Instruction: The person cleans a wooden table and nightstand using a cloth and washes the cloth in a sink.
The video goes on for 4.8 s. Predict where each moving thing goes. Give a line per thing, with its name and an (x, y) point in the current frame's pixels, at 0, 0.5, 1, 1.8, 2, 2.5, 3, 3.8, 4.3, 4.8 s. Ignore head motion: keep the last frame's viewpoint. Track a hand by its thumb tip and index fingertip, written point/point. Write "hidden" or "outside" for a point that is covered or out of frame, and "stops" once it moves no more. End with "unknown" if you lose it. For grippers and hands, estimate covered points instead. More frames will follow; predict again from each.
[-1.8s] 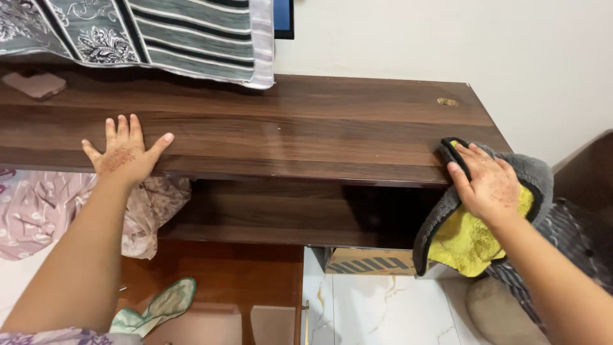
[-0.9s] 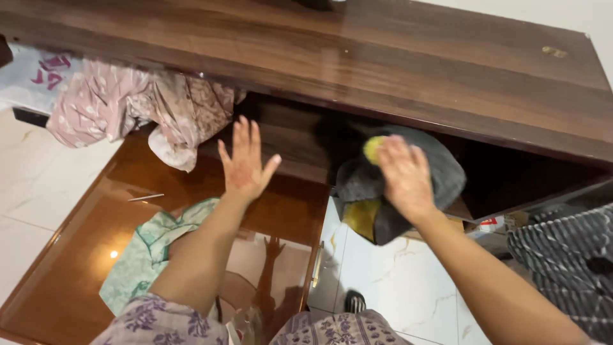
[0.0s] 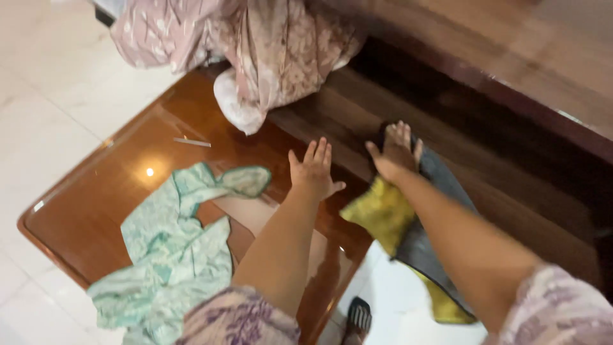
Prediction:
yellow and grey cloth: (412, 220) (388, 170) (423, 194) (428, 208) (388, 179) (479, 257) outside outside outside outside
left hand: (347, 183)/(329, 143) (346, 187)/(332, 142) (341, 187)/(331, 144) (349, 190)/(336, 148) (339, 182)/(315, 143) (391, 228)/(376, 174) (541, 324)/(571, 272) outside outside outside
right hand: (375, 144)/(397, 125) (354, 146)/(374, 122) (443, 137)/(451, 133) (416, 181)/(434, 174) (347, 168)/(367, 140) (469, 259)/(463, 222) outside unknown

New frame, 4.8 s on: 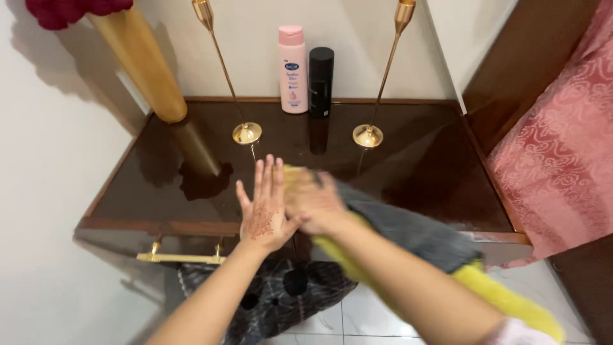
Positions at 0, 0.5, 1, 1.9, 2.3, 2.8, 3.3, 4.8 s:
yellow and grey cloth: (417, 244) (431, 274) (499, 281) (493, 191) (486, 184) (486, 182) (468, 182) (486, 231)
gold candlestick: (385, 77) (385, 77) (385, 77) (391, 77) (340, 75) (326, 69) (304, 67) (429, 70)
black spray can: (320, 82) (320, 82) (320, 82) (320, 82) (320, 82) (326, 85) (308, 90) (418, 92)
left hand: (312, 215)/(279, 161) (299, 203)/(259, 168) (328, 204)/(287, 162) (390, 95)/(389, 106) (351, 94)/(339, 95) (345, 89)/(307, 77) (325, 93)/(292, 79) (434, 101)/(405, 76)
right hand: (286, 206)/(287, 181) (374, 214)/(368, 193) (458, 199)/(467, 174) (436, 126)/(445, 112) (436, 124)/(445, 109) (434, 124)/(444, 109) (384, 117)/(396, 105) (403, 189)/(403, 167)

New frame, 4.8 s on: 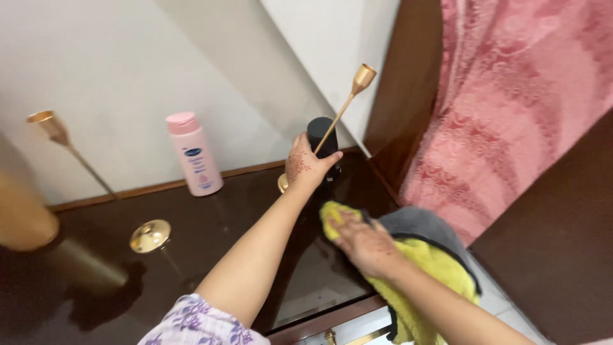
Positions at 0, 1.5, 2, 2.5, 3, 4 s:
yellow and grey cloth: (417, 264) (425, 250) (421, 261) (372, 245) (333, 231) (372, 241)
black spray can: (325, 149) (360, 151) stops
pink lotion bottle: (194, 154) (194, 154) (194, 154) (185, 154) (165, 172) (281, 136)
left hand: (340, 153)/(309, 133) (340, 129)/(335, 136) (323, 148)/(296, 135) (217, 168)/(159, 152) (198, 191)/(155, 175) (300, 154)/(273, 136)
right hand: (336, 242)/(331, 219) (374, 217)/(374, 197) (348, 234)/(347, 211) (265, 201)/(268, 184) (216, 189)/(218, 183) (285, 231)/(282, 237)

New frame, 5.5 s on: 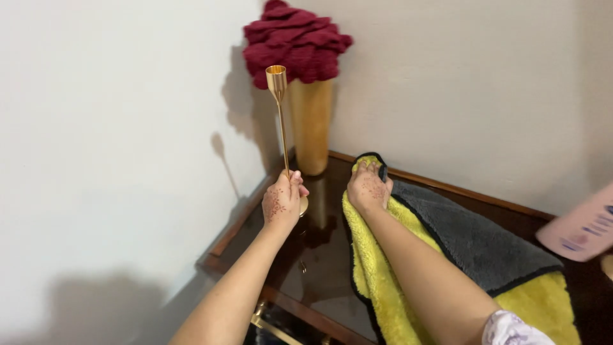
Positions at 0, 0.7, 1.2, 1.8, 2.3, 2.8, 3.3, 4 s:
yellow and grey cloth: (445, 264) (502, 336) outside outside (401, 262) (379, 252) (385, 245) (361, 260)
gold candlestick: (284, 144) (359, 158) (390, 200) (228, 188) (212, 186) (207, 180) (208, 188) (169, 199)
left hand: (298, 172)/(300, 182) (372, 198)/(371, 207) (404, 240)/(403, 249) (251, 219)/(256, 226) (234, 214)/(239, 217) (226, 211)/(232, 217) (221, 213)/(227, 216) (191, 223)/(199, 225)
right hand: (358, 176)/(366, 163) (415, 242)/(427, 222) outside (366, 265)/(378, 235) (276, 214)/(278, 190) (257, 209)/(255, 191) (273, 216)/(264, 195) (221, 255)/(219, 241)

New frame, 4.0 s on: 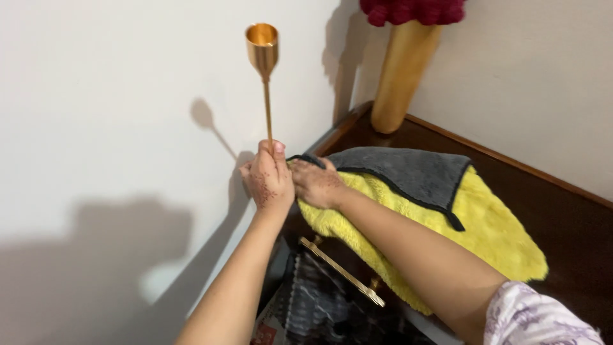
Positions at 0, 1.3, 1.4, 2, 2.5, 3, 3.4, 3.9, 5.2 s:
yellow and grey cloth: (421, 216) outside outside outside (521, 273) (546, 196) (490, 169) (501, 198) (557, 177)
gold candlestick: (268, 115) outside outside outside outside stops
gold vase with red crochet flower: (405, 58) (405, 58) (405, 58) (405, 58) (399, 56) (409, 44) (377, 43) (399, 48) (437, 77)
left hand: (278, 144)/(281, 150) (488, 165)/(494, 161) (505, 162)/(511, 157) (538, 170)/(527, 151) (408, 119)/(370, 93) (413, 109)/(377, 77) (389, 106)/(350, 76) (406, 116)/(372, 81) (472, 66)/(435, 9)
right hand: (289, 184)/(286, 174) (518, 270)/(524, 240) (523, 257)/(532, 230) (526, 237)/(543, 217) (393, 188)/(405, 168) (412, 137)/(415, 119) (372, 145)/(364, 132) (393, 186)/(381, 165) outside

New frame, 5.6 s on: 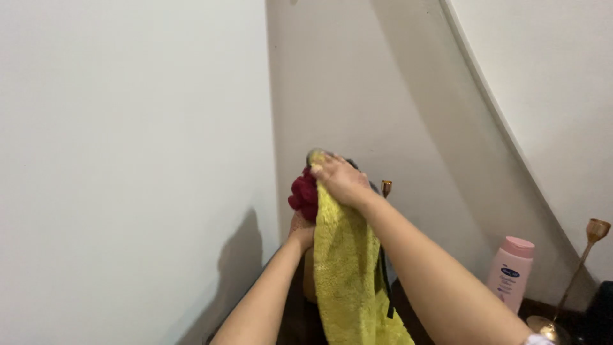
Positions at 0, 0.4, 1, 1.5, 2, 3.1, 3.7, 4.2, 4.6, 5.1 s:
yellow and grey cloth: (347, 259) (343, 262) (352, 294) (350, 261) (353, 291) (349, 298) (343, 284) (344, 305) (365, 312) outside
gold vase with red crochet flower: (306, 211) (298, 214) (322, 222) (303, 216) (321, 226) (322, 222) (310, 211) (315, 223) (328, 223) (366, 237)
left hand: (333, 217)/(327, 202) (288, 199)/(310, 193) (328, 215)/(323, 198) (325, 214)/(319, 198) (314, 222)/(317, 212) (296, 204)/(305, 198) (303, 212)/(303, 207) (327, 237)/(308, 221) (344, 265)/(316, 236) (383, 282)/(352, 249)
right hand: (315, 163)/(320, 148) (292, 204)/(294, 195) (364, 219)/(365, 230) (319, 180)/(327, 158) (381, 220)/(372, 217) (371, 231)/(371, 214) (320, 238)/(327, 210) (336, 261)/(341, 239) (352, 291)/(353, 266) (435, 344)/(432, 340)

